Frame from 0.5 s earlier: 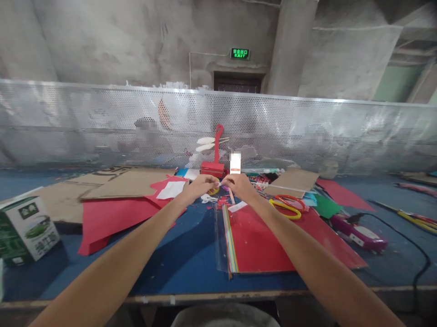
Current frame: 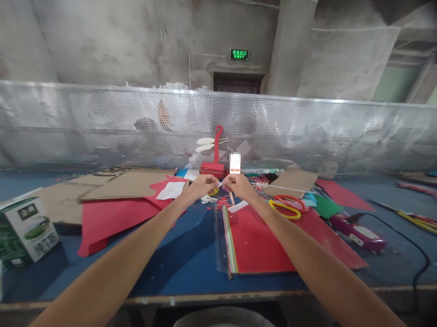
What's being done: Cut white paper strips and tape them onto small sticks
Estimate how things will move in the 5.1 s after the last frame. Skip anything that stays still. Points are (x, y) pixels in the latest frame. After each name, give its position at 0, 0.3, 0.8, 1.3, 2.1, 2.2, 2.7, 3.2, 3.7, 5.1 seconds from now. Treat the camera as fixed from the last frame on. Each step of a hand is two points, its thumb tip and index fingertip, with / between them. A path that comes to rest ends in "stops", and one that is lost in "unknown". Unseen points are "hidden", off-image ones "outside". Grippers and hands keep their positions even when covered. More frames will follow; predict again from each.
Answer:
left hand: (222, 185)/(219, 185) (222, 184)/(218, 185) (219, 184)/(217, 185) (219, 187)/(218, 189) (220, 189)/(217, 191) (219, 189)/(218, 191) (215, 191)/(219, 191) (217, 189)/(217, 190) stops
right hand: (223, 181)/(223, 185) (222, 180)/(227, 191) (221, 184)/(220, 184) (221, 188)/(226, 198) (220, 187)/(220, 186) (220, 187)/(220, 186) (221, 184)/(224, 194) (223, 184)/(223, 186) (222, 178)/(230, 193) (223, 182)/(223, 185)

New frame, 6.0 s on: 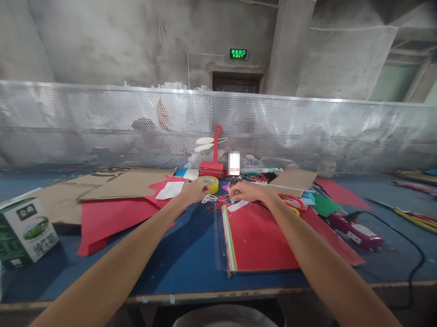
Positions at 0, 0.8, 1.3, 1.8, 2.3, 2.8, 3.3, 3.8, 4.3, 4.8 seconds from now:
white paper strip: (238, 205) (230, 189) (222, 184) (224, 184) (222, 185) (220, 184) (219, 185) (219, 186) (220, 183) (220, 187)
left hand: (209, 192)/(208, 194) (222, 190)/(220, 190) (221, 181)/(218, 184) (223, 181)/(217, 185) (223, 184)/(218, 186) (221, 183)/(219, 185) (221, 184)/(218, 187) (223, 186)/(219, 187) (218, 183)/(218, 185) (223, 189)/(221, 187)
right hand: (235, 201)/(234, 202) (231, 185)/(229, 187) (222, 184)/(222, 181) (221, 182)/(223, 183) (222, 181)/(222, 182) (222, 181)/(222, 183) (221, 184)/(222, 185) stops

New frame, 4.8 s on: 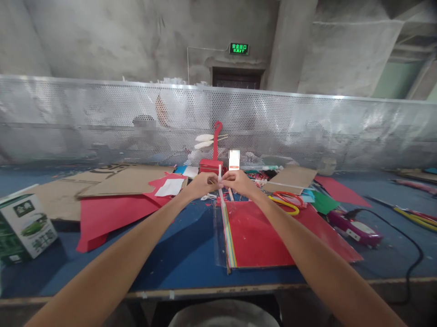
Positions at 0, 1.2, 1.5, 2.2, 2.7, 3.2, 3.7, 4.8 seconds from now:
white paper strip: (220, 184) (220, 188) (218, 184) (203, 176) (201, 174) (205, 170) (210, 178) (218, 190)
torn white paper strip: hidden hidden hidden (231, 176) (247, 158) (244, 166) (241, 198) (242, 200)
left hand: (223, 186)/(221, 185) (219, 185)/(221, 187) (219, 183)/(218, 185) (196, 176)/(198, 173) (205, 169)/(204, 174) (208, 168)/(208, 168) (212, 173)/(212, 174) (221, 190)/(223, 185)
right hand: (222, 183)/(221, 183) (222, 183)/(220, 185) (221, 183)/(221, 185) (241, 173)/(243, 174) (248, 159)/(250, 160) (244, 166)/(245, 163) (240, 196)/(233, 193) (220, 190)/(220, 188)

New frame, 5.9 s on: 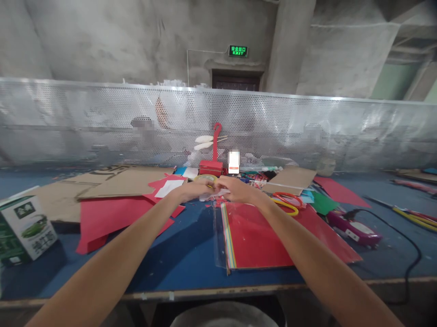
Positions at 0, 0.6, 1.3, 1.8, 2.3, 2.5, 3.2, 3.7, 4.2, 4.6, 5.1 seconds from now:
white paper strip: (217, 193) (219, 192) (223, 184) (225, 180) (224, 185) (222, 184) stops
left hand: (218, 194)/(220, 193) (219, 195)/(218, 196) (223, 191)/(220, 185) (223, 189)/(221, 180) (224, 186)/(225, 185) (222, 184)/(223, 182) (220, 177)/(217, 172) (219, 178)/(218, 172) (218, 178)/(221, 175) (219, 178)/(220, 177) (218, 178)/(216, 174)
right hand: (225, 194)/(218, 193) (221, 190)/(221, 189) (223, 181)/(225, 183) (225, 177)/(228, 176) (225, 186)/(222, 174) (222, 192)/(218, 177) (217, 183)/(218, 177) (219, 185)/(220, 178) (219, 182)/(220, 184) stops

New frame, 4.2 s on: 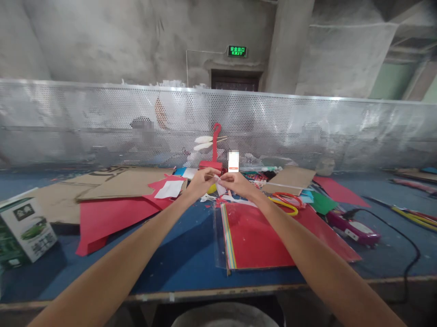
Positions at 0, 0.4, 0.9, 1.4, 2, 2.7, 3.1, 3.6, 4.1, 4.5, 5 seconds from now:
left hand: (218, 179)/(220, 175) (218, 179)/(220, 177) (218, 179)/(215, 175) (217, 180)/(217, 175) (217, 181)/(217, 177) (214, 185)/(216, 185) (217, 187)/(217, 187) (218, 190)/(217, 190) (219, 187)/(216, 189) stops
right hand: (219, 183)/(219, 184) (219, 186)/(221, 187) (219, 186)/(220, 184) (220, 190)/(220, 184) (220, 186)/(221, 187) (222, 189)/(221, 186) (223, 188)/(221, 186) (221, 194)/(217, 187) (218, 186)/(217, 185) (219, 184)/(218, 185) (222, 184)/(222, 189)

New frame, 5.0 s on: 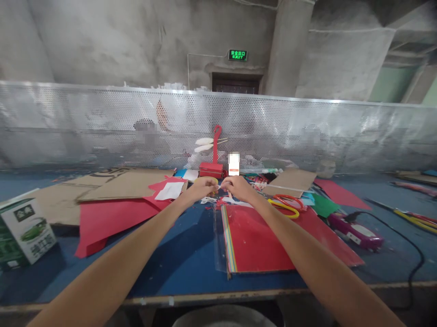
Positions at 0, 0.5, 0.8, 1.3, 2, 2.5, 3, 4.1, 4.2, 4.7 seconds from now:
right hand: (223, 185)/(222, 191) (222, 185)/(222, 185) (223, 183)/(223, 186) (222, 179)/(227, 192) (224, 176)/(233, 191) (221, 185)/(221, 184) (222, 181)/(223, 186) (223, 176)/(232, 190) (223, 179)/(227, 189) (223, 180)/(226, 189)

